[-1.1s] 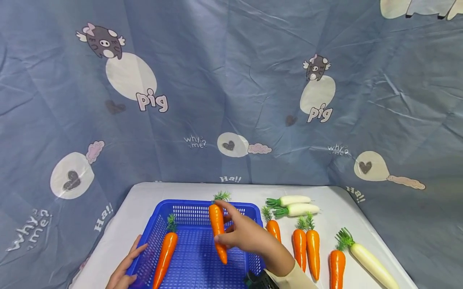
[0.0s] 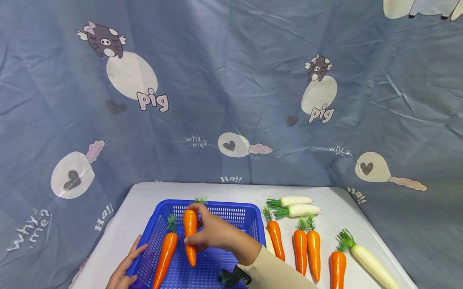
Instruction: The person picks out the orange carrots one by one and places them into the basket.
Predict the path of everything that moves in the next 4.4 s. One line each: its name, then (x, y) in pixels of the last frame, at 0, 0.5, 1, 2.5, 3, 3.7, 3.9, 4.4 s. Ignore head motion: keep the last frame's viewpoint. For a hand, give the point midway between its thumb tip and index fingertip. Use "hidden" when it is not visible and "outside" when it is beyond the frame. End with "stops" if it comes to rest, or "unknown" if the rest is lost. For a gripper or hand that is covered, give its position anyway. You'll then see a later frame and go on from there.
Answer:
orange toy carrot: (190, 234) (184, 244) (183, 250) (187, 258) stops
right hand: (182, 225) (176, 235) (177, 240) (186, 232) (203, 226) (221, 223) (225, 222) (234, 223)

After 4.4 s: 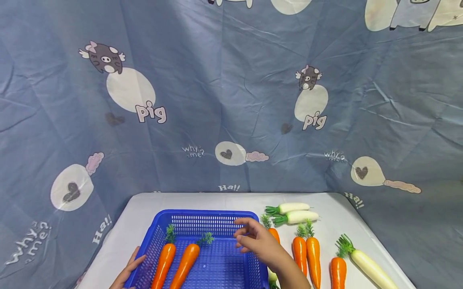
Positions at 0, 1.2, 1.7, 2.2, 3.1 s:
right hand: (232, 229) (256, 225) (266, 226) (274, 228) (290, 229)

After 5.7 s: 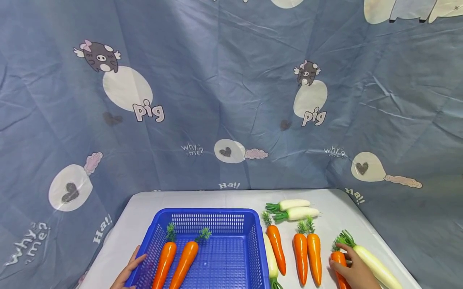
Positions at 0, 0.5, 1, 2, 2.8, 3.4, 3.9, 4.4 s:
ridged orange toy carrot: (340, 272) (339, 271) (336, 271) (323, 266) (306, 262) (297, 258) (288, 254) (281, 253)
right hand: (325, 254) (329, 251) (328, 251) (315, 243) (299, 234) (289, 231) (281, 229) (273, 226)

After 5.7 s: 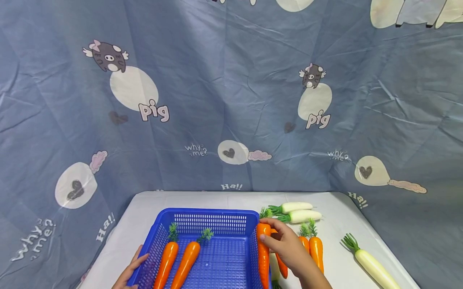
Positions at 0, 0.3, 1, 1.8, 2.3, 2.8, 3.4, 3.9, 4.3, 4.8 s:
ridged orange toy carrot: (263, 254) (258, 253) (243, 253) (230, 251) (221, 253) (214, 252) (208, 260) (207, 269) stops
right hand: (255, 228) (249, 227) (234, 228) (220, 227) (210, 229) (203, 231) (204, 240) (204, 240) (204, 230) (211, 225)

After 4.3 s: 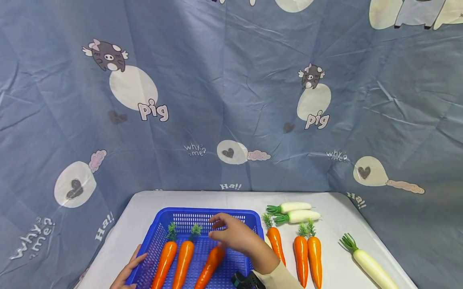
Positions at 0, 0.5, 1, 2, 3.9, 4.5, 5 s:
right hand: (203, 229) (209, 225) (220, 223) (241, 219) (280, 236) (296, 237) (305, 240)

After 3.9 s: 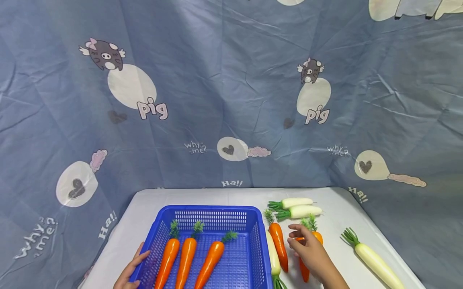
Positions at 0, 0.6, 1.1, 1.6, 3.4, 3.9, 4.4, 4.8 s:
light orange toy carrot: (318, 245) (318, 245) (318, 245) (318, 256) (317, 253) (312, 247) (300, 240) (294, 237)
right hand: (282, 232) (297, 232) (307, 236) (309, 241) (310, 243) (305, 237) (296, 231) (290, 226)

